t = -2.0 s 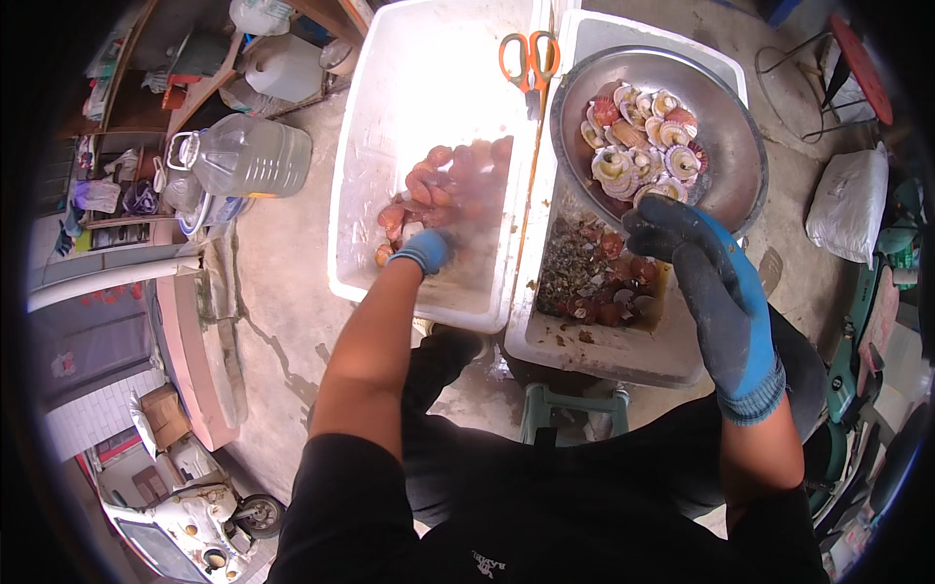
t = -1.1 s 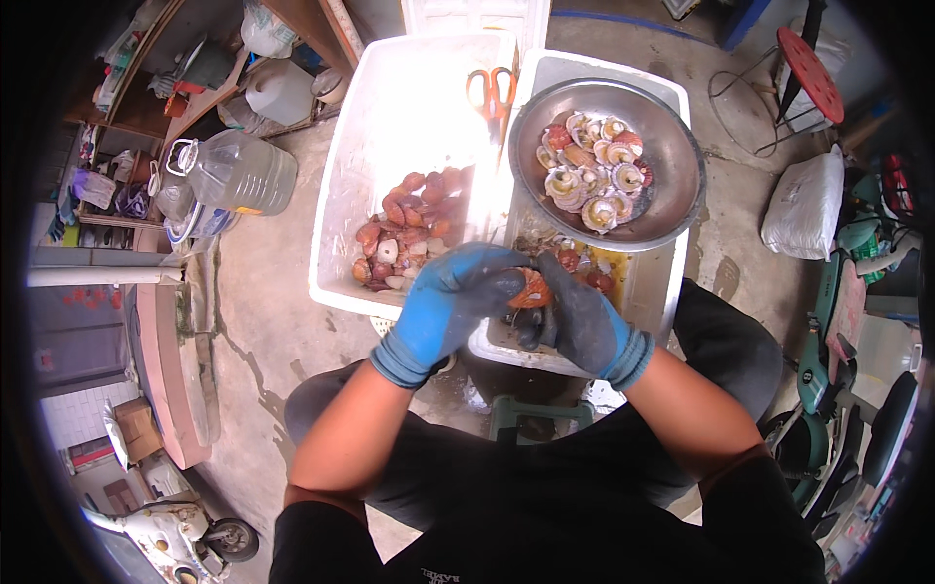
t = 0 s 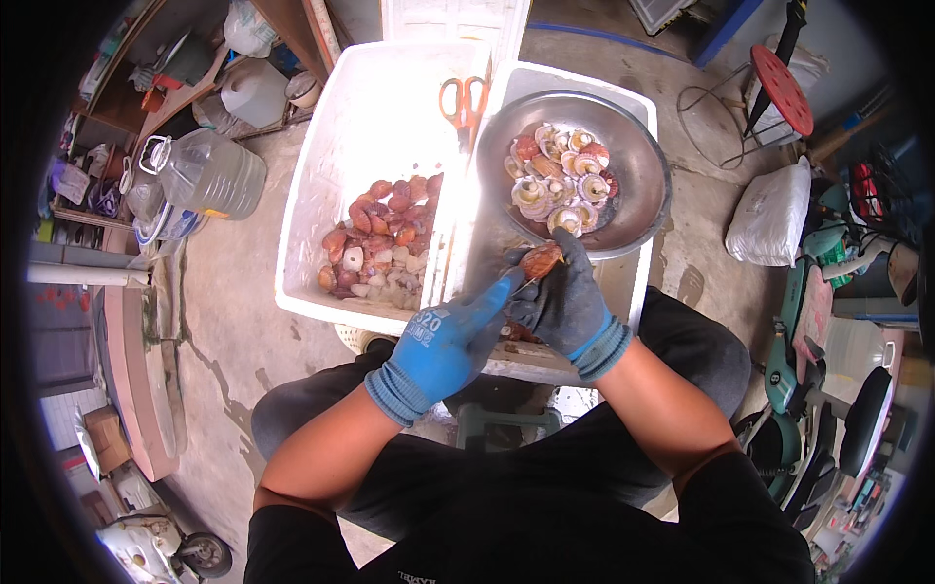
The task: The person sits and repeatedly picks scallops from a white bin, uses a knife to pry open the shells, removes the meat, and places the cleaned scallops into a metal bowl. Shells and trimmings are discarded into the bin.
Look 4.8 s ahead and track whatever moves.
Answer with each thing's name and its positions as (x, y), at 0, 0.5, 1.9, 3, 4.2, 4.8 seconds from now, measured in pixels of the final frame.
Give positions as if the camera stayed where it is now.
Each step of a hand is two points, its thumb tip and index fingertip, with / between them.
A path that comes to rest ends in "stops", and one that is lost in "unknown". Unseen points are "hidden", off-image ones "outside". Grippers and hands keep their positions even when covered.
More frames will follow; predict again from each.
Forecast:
small shucking knife: (519, 288) (518, 293) (510, 285) (518, 298) (488, 286) (529, 322)
orange-brown scallop: (541, 261) (539, 264) (520, 290) (542, 272) (517, 274) (524, 293)
left hand: (493, 320)/(518, 269) (486, 326)/(510, 275) (496, 314)/(506, 266) (498, 337)/(511, 276) (485, 328)/(491, 262) (487, 311)/(514, 285)
right hand: (563, 229)/(515, 254) (560, 229)/(513, 257) (529, 252)/(491, 276) (554, 234)/(508, 257) (549, 255)/(510, 243) (549, 240)/(490, 263)

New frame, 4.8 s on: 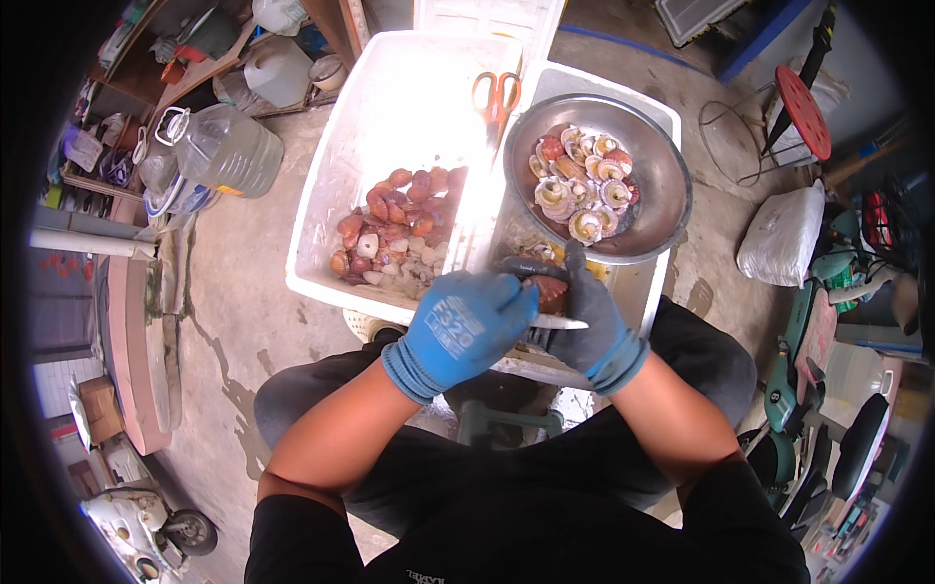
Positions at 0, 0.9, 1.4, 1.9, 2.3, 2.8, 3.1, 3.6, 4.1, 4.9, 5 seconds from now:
small shucking knife: (552, 321) (469, 250) (511, 259) (514, 281) (515, 297) hidden hidden hidden (380, 203) (499, 254) (521, 255)
orange-brown scallop: (546, 292) (538, 286) (543, 309) (542, 296) (533, 298) (537, 303) (575, 266) (616, 193) stops
dark red scallop: hidden hidden hidden hidden hidden hidden hidden hidden (396, 232) (527, 280) (541, 266)
left hand: (510, 307)/(541, 283) (482, 291)/(474, 286) (494, 273)/(494, 261) (513, 262)/(519, 258) (504, 313)/(500, 308) (495, 297)/(484, 294) (480, 320)/(464, 324) (357, 259)/(354, 251) (384, 227)/(395, 219) (494, 291)/(505, 245) (498, 290)/(512, 236)
right hand: (575, 241)/(513, 259) (549, 263)/(528, 247) (543, 280)/(529, 255) (564, 255)/(539, 251) (537, 267)/(515, 265) (550, 270)/(522, 269) (596, 225)/(561, 234) (565, 252)/(528, 251) (537, 264)/(499, 265) (551, 263)/(508, 253) (558, 248)/(532, 237)

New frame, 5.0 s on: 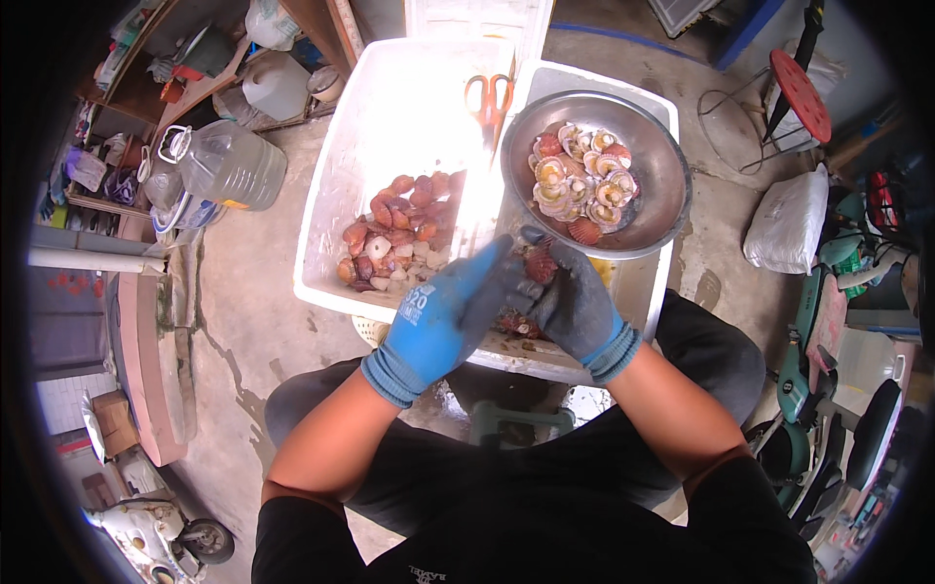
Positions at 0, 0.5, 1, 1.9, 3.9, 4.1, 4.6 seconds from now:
small shucking knife: (517, 254) (530, 281) (529, 267) (484, 374) (506, 282) (511, 280) (519, 287)
dark red scallop: (539, 264) (549, 255) (542, 261) (524, 375) (531, 277) (532, 271) (530, 281)
left hand: (496, 290)/(507, 236) (507, 310)/(529, 260) (510, 310)/(522, 258) (461, 379)/(498, 362) (497, 302)/(494, 299) (505, 311)/(503, 322) (512, 324)/(508, 319)
right hand: (555, 246)/(529, 236) (572, 243)/(550, 234) (562, 246)/(539, 245) (535, 400)/(501, 377) (538, 268)/(518, 257) (553, 260)/(523, 244) (543, 251)/(518, 239)

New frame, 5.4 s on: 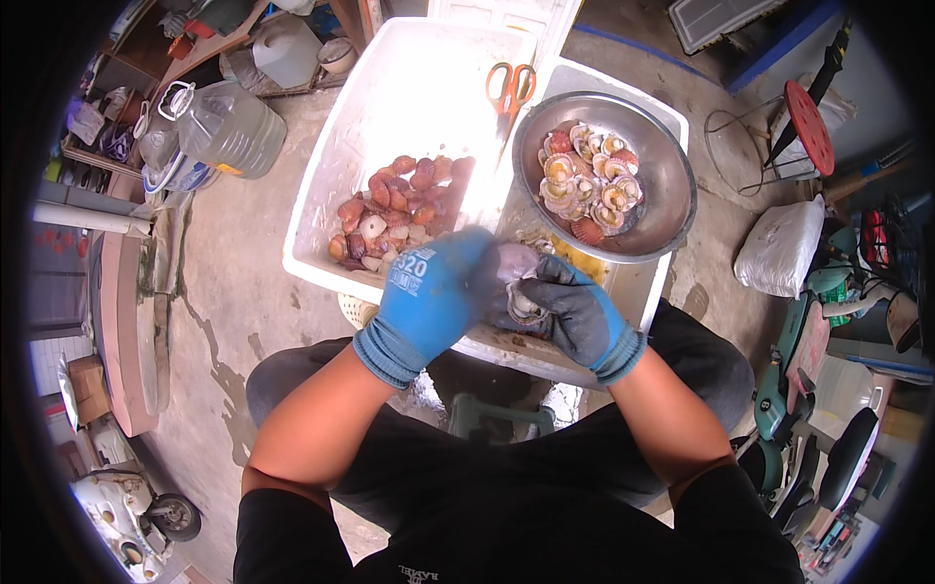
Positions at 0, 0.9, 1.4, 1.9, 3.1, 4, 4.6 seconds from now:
dark red scallop: (526, 299) (535, 283) (538, 293) (538, 297) (589, 226) stops
purplish red scallop: hidden hidden hidden hidden hidden (544, 289) (552, 306)
left hand: (489, 253)/(480, 254) (503, 305)/(499, 295) (496, 296)/(497, 285) (508, 300)/(503, 290) (359, 263)/(356, 263) (523, 297)/(529, 264) (538, 344)/(550, 269)
right hand: (527, 285)/(508, 266) (549, 289)/(525, 244) (541, 285)/(519, 249) (544, 286)/(523, 244) (599, 236)/(595, 185) (561, 252)/(520, 246) (561, 240)/(497, 245)

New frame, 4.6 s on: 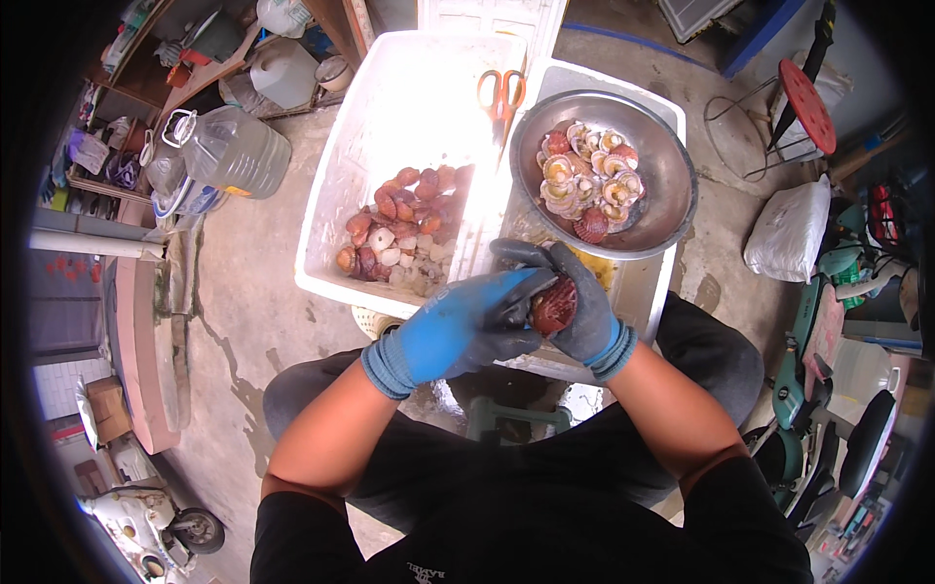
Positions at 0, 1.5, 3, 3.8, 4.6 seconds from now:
small shucking knife: hidden (543, 296) (520, 307) hidden hidden
purplish red scallop: (554, 307) (576, 268) (549, 281) (557, 289) (551, 268)
left hand: (539, 345)/(548, 270) (519, 322)/(522, 306) (526, 323)/(528, 326) (476, 243)/(474, 253) (485, 240)/(494, 256)
right hand: (558, 241)/(497, 250) (593, 227)/(539, 249) (572, 255)/(531, 244) (569, 265)/(538, 219) (544, 280)/(538, 238)

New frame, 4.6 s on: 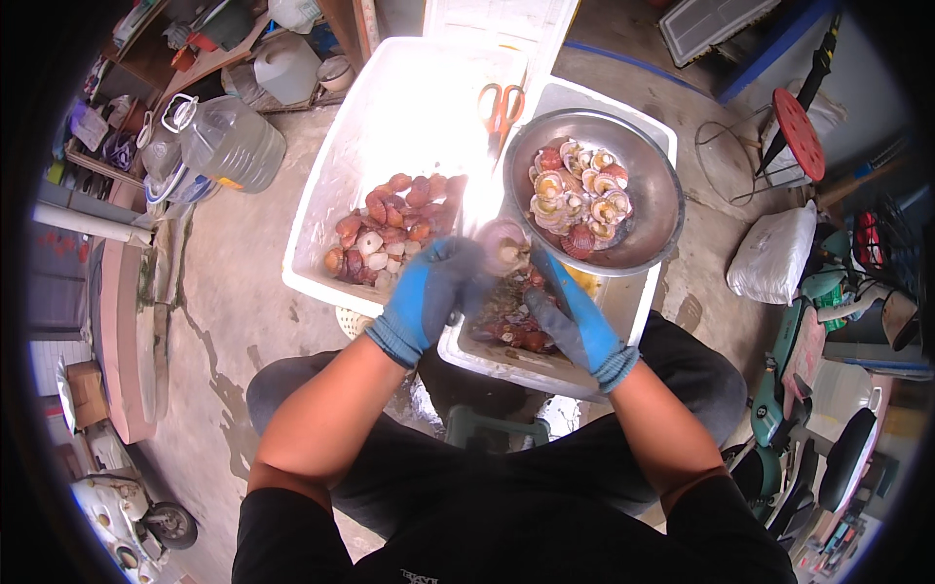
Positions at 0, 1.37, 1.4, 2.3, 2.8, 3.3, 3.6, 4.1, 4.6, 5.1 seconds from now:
small shucking knife: hidden (510, 300) (510, 301) (489, 278) hidden hidden hidden hidden hidden (498, 244)
purplish red scallop: (538, 280) (527, 310) (528, 311) (535, 321) (580, 271) (595, 244) stops
reddish-brown scallop: hidden hidden hidden hidden hidden hidden hidden hidden (420, 215) (524, 289)
left hand: (475, 249)/(483, 265) (486, 321)/(488, 306) (486, 322)/(487, 307) (472, 305)/(472, 302) (481, 319)/(469, 320) (387, 246)/(386, 253) (412, 260)/(407, 261) (445, 242)/(443, 236) (416, 221)/(417, 225) (504, 285)/(506, 276)
right hand: (531, 291)/(528, 250) (529, 293)/(513, 272) (530, 292)/(513, 273) (525, 305)/(507, 272) (583, 247)/(571, 224) (596, 240)/(596, 195) (596, 236)/(590, 200) (561, 276)/(550, 230) (532, 289)/(529, 233) (537, 266)/(517, 267)

